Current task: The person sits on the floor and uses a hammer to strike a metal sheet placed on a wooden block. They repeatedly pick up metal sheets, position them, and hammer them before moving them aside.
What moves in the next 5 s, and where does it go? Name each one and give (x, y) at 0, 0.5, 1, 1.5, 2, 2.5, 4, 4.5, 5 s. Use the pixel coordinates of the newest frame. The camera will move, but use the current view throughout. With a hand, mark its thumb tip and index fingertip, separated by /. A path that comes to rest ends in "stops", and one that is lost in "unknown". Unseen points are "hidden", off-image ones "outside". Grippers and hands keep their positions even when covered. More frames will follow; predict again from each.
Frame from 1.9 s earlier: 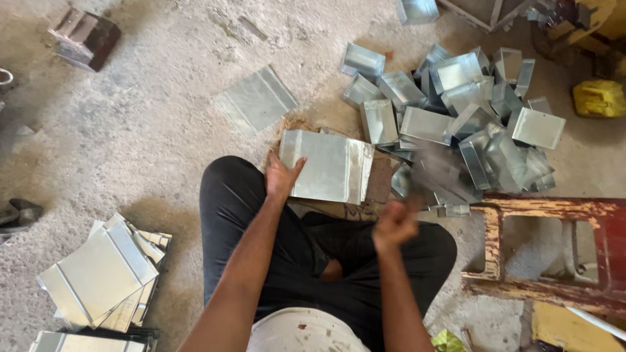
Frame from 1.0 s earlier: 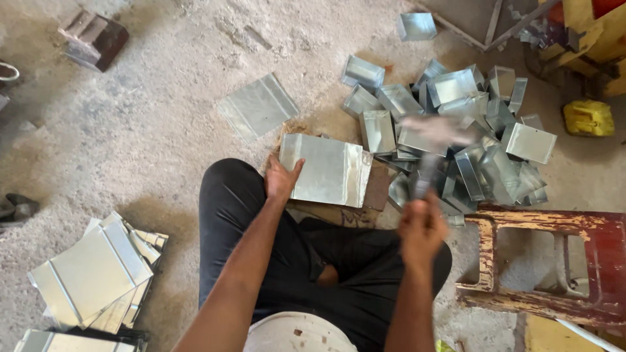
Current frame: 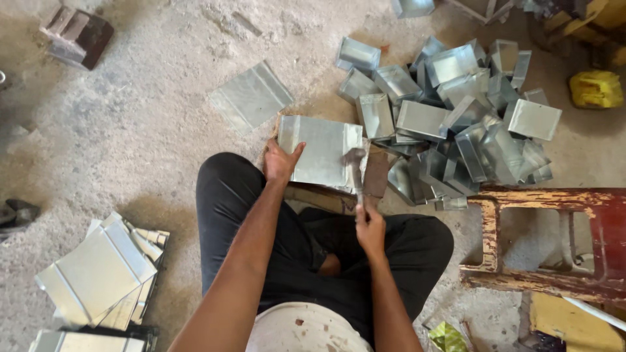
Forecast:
hammer: (358, 184) (485, 238) (532, 224) (397, 179) (358, 200) (391, 218) (416, 208) (398, 193) (394, 188)
right hand: (369, 205)/(368, 201) (423, 234)/(417, 224) (467, 244)/(458, 217) (393, 218)/(383, 227) (364, 227)/(360, 238) (383, 243)/(375, 249) (394, 236)/(382, 242) (389, 227)/(380, 236) (383, 218)/(373, 228)

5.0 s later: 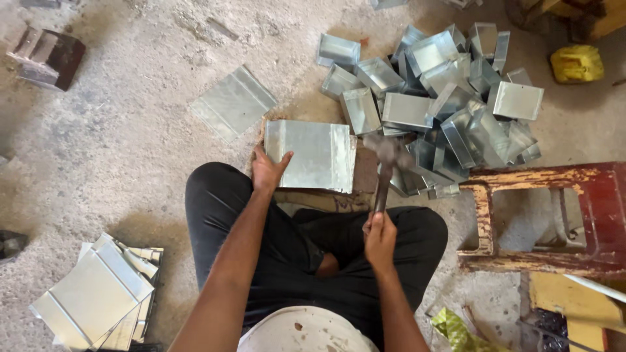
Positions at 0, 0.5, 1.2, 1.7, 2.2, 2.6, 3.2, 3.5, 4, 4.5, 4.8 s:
hammer: (383, 181) (376, 185) (355, 163) (353, 160) (359, 151) (358, 153) (385, 162) (359, 173) (357, 173) (354, 181) (350, 204)
creased metal sheet: (307, 155) (308, 154) (307, 166) (305, 167) (308, 164) (306, 161) (306, 171) (307, 169) (307, 165) (308, 150) (308, 144)
left hand: (292, 153)/(261, 147) (291, 153)/(260, 147) (290, 165)/(252, 151) (290, 165)/(255, 157) (291, 167)/(259, 159) (286, 166)/(251, 155) (289, 173)/(253, 162) (289, 170)/(256, 158) (292, 163)/(259, 156) (292, 144)/(260, 140) (291, 138)/(259, 134)
right hand: (375, 213)/(366, 222) (369, 209)/(363, 218) (365, 184)/(356, 202) (364, 176)/(358, 190) (364, 179)/(357, 195) (364, 180)/(358, 196) (374, 184)/(387, 162) (356, 185)/(362, 169) (357, 187)/(361, 172) (353, 197)/(357, 185) (352, 218)/(353, 205)

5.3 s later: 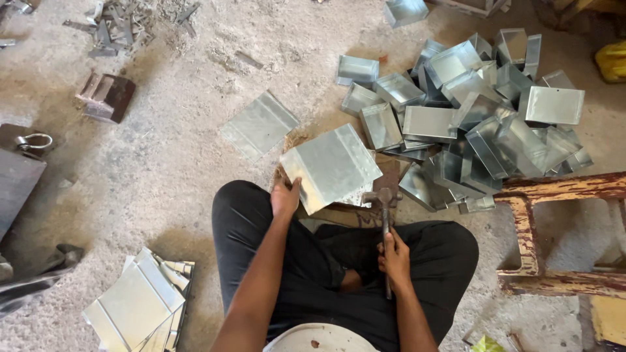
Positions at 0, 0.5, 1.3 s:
creased metal sheet: (331, 168) (327, 168) (329, 187)
left hand: (299, 179)/(284, 177) (310, 153)/(293, 140) (322, 165)/(303, 136)

